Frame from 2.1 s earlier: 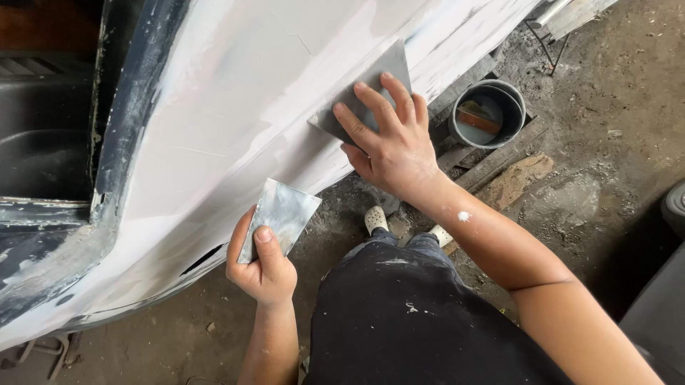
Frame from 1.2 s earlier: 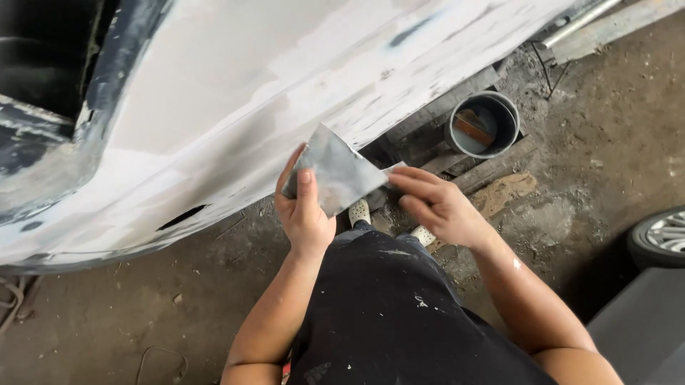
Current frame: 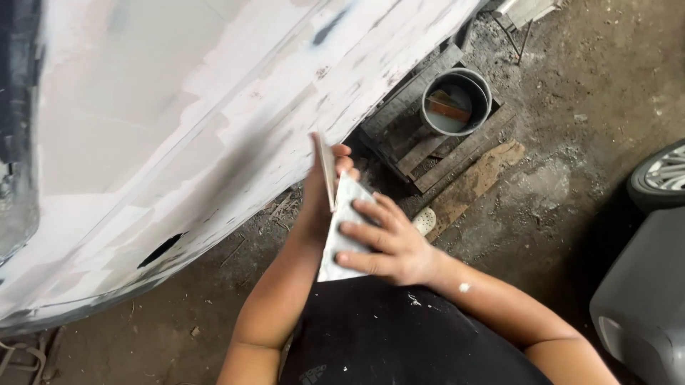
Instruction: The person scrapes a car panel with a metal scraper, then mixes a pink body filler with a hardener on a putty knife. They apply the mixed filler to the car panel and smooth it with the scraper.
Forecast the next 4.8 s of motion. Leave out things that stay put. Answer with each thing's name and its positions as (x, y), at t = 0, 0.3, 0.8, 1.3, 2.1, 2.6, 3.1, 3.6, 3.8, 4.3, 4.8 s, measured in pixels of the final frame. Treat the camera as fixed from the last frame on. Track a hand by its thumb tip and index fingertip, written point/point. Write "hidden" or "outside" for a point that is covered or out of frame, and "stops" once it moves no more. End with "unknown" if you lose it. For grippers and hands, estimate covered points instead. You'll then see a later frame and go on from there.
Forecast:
flat metal scraper blade: (345, 230) (426, 120) (450, 139) (423, 155) (408, 161) (401, 173) (392, 163) (434, 154) (438, 167) (523, 142) (523, 137)
flat metal scraper blade: (325, 171) (364, 230) (358, 152) (383, 176) (374, 180) (367, 172) (350, 162) (387, 167) (405, 161) (423, 168) (452, 153)
left hand: (311, 141)/(344, 153) (370, 192)/(377, 214) (335, 141)/(351, 143) (365, 164)/(374, 160) (382, 185)/(381, 165) (363, 175)/(366, 159) (340, 153)/(344, 142) (383, 168)/(383, 153) (397, 159)/(396, 144) (416, 165)/(410, 154) (448, 150)/(439, 140)
right hand: (355, 260)/(338, 257) (432, 126)/(436, 114) (457, 153)/(464, 134) (437, 170)/(442, 131) (417, 190)/(397, 163) (399, 205)/(378, 184) (410, 196)/(395, 167) (434, 189)/(418, 160) (435, 205)/(412, 186) (531, 150)/(523, 125) (538, 136)/(523, 124)

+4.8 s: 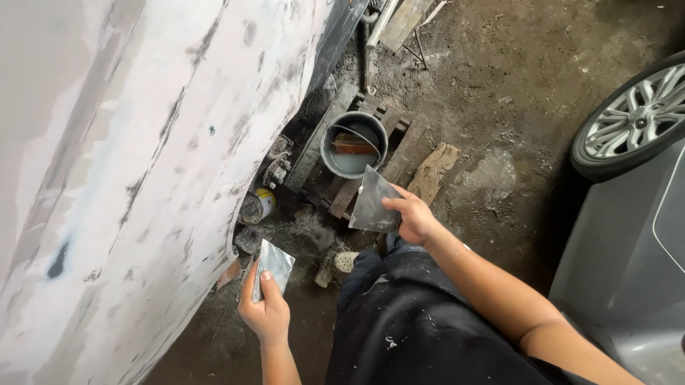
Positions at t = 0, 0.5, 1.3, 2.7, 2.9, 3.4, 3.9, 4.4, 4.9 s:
flat metal scraper blade: (375, 203) (362, 98) outside (317, 88) (324, 192) (327, 260) (278, 264) (324, 254) (321, 257)
flat metal scraper blade: (273, 269) (287, 270) (318, 266) (295, 239) (297, 213) (268, 263) (285, 287) (291, 275) (290, 289)
left hand: (264, 272)/(258, 259) (276, 269)/(272, 261) (315, 268)/(309, 263) (277, 248)/(275, 239) (283, 223)/(277, 214) (272, 277)/(256, 258) (263, 297)/(274, 272) (285, 287)/(292, 268) (269, 291)/(271, 285)
right hand: (386, 202)/(376, 185) (373, 104)/(358, 83) (312, 19)/outside (331, 103)/(308, 77) (342, 202)/(309, 190) (340, 266)/(317, 255) (310, 281)/(281, 300) (315, 240)/(303, 219) (333, 266)/(307, 241)

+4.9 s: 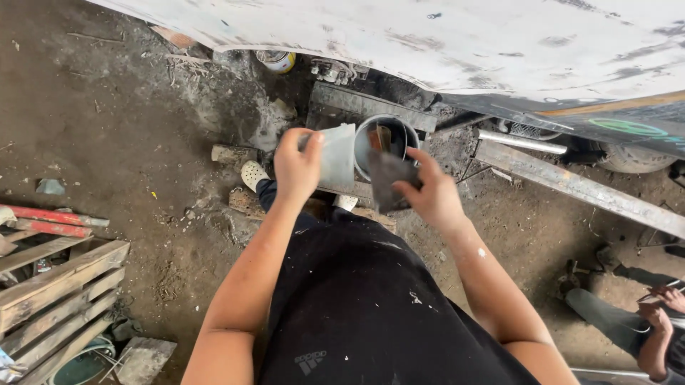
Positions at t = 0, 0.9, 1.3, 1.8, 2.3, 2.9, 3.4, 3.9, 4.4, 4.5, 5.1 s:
flat metal scraper blade: (392, 180) (442, 173) (363, 173) (379, 199) (409, 131) (401, 149) (391, 150) (372, 168) (455, 129) (459, 127) (414, 153)
flat metal scraper blade: (332, 158) (315, 182) (341, 174) (363, 160) hidden hidden (365, 141) (355, 168) (419, 156) (427, 147) (400, 150)
left hand: (322, 137)/(321, 135) (297, 170)/(300, 170) (324, 161)/(332, 151) (371, 162)/(372, 146) (396, 178)/(405, 174) (378, 149)/(370, 154) (356, 123)/(355, 128) (361, 145)/(360, 145) (378, 162)/(372, 160) (390, 193)/(401, 144) (401, 197)/(406, 106)
right hand: (391, 196)/(401, 158) (444, 171)/(451, 170) (366, 178)/(359, 159) (372, 208)/(373, 190) (415, 133)/(416, 122) (411, 148)/(408, 140) (385, 143)/(389, 125) (368, 165)/(378, 166) (475, 139)/(459, 126) (473, 138)/(452, 125) (435, 139)/(411, 124)

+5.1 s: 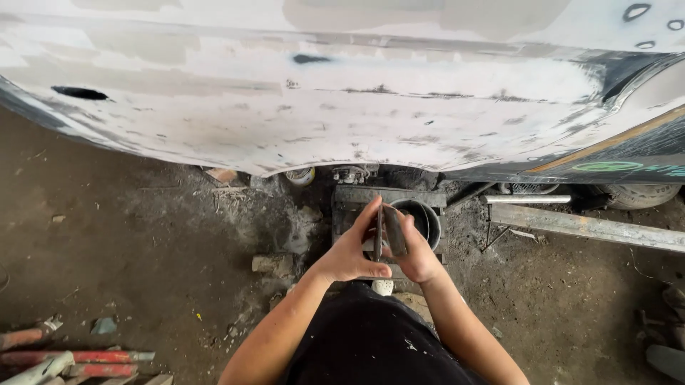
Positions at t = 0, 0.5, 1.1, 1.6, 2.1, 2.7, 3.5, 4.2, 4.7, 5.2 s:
flat metal scraper blade: (394, 231) (377, 227) (355, 219) (360, 202) (334, 232) (398, 187) (391, 200) (400, 219) (424, 223) (424, 215)
flat metal scraper blade: (378, 233) (353, 210) (359, 183) (335, 199) (329, 185) (350, 256) (368, 220) (394, 254) (422, 260) (415, 227)
left hand: (385, 274)/(378, 195) (365, 223)/(361, 188) (358, 217)/(358, 172) (343, 213)/(341, 179) (314, 189)/(331, 162) (348, 258)/(359, 244) (363, 230)/(375, 206) (396, 220)/(392, 190) (373, 220)/(372, 225) (364, 217)/(369, 202)
right hand: (408, 217)/(387, 206) (376, 248)/(365, 218) (365, 229)/(354, 195) (367, 217)/(362, 179) (338, 245)/(331, 210) (406, 186)/(406, 175) (392, 210)/(388, 201) (395, 238)/(392, 232) (430, 224)/(426, 225) (438, 199)/(411, 205)

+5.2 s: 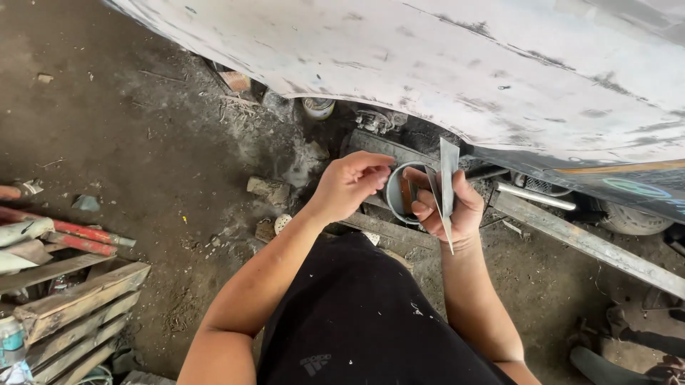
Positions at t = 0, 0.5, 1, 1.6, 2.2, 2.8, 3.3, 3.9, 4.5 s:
flat metal scraper blade: (447, 187) (441, 210) (348, 146) (321, 207) (266, 310) outside outside outside outside
flat metal scraper blade: (435, 198) (425, 217) (309, 166) (296, 242) (230, 336) outside outside outside outside
left hand: (385, 176)/(393, 162) (382, 161)/(377, 188) (349, 182)/(347, 169) (266, 238)/(242, 219) (193, 361)/(209, 299) outside/(108, 371) outside outside outside
right hand: (466, 173)/(436, 175) (455, 196)/(422, 194) (362, 155)/(346, 157) (329, 218)/(311, 216) (274, 319)/(270, 323) outside outside outside outside

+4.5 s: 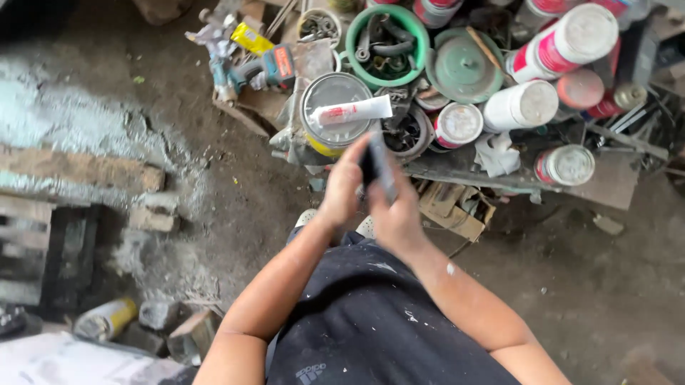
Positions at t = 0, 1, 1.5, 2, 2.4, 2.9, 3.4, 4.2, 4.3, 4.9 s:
flat metal scraper blade: (381, 168) (284, 294) (234, 299) (242, 337) (240, 291) (148, 279) (132, 250) (148, 240) (152, 237) (177, 288)
flat metal scraper blade: (364, 171) (262, 284) (253, 333) (259, 350) (272, 310) (110, 322) (119, 290) (99, 272) (102, 267) (171, 264)
left hand: (360, 169)/(371, 134) (268, 298)/(246, 274) (215, 315)/(220, 303) (206, 334)/(206, 322) (200, 343)/(201, 339) (163, 281)/(155, 278) (206, 311)/(149, 301) (220, 318)/(157, 318) (245, 323)/(179, 315) (197, 307)/(216, 307)
right hand: (382, 177)/(387, 144) (293, 306)/(279, 298) (246, 306)/(241, 297) (240, 326)/(237, 319) (248, 289)/(250, 288) (170, 279)/(147, 281) (164, 289)/(170, 267) (168, 246)/(155, 247) (172, 244)/(154, 249) (195, 294)/(169, 305)

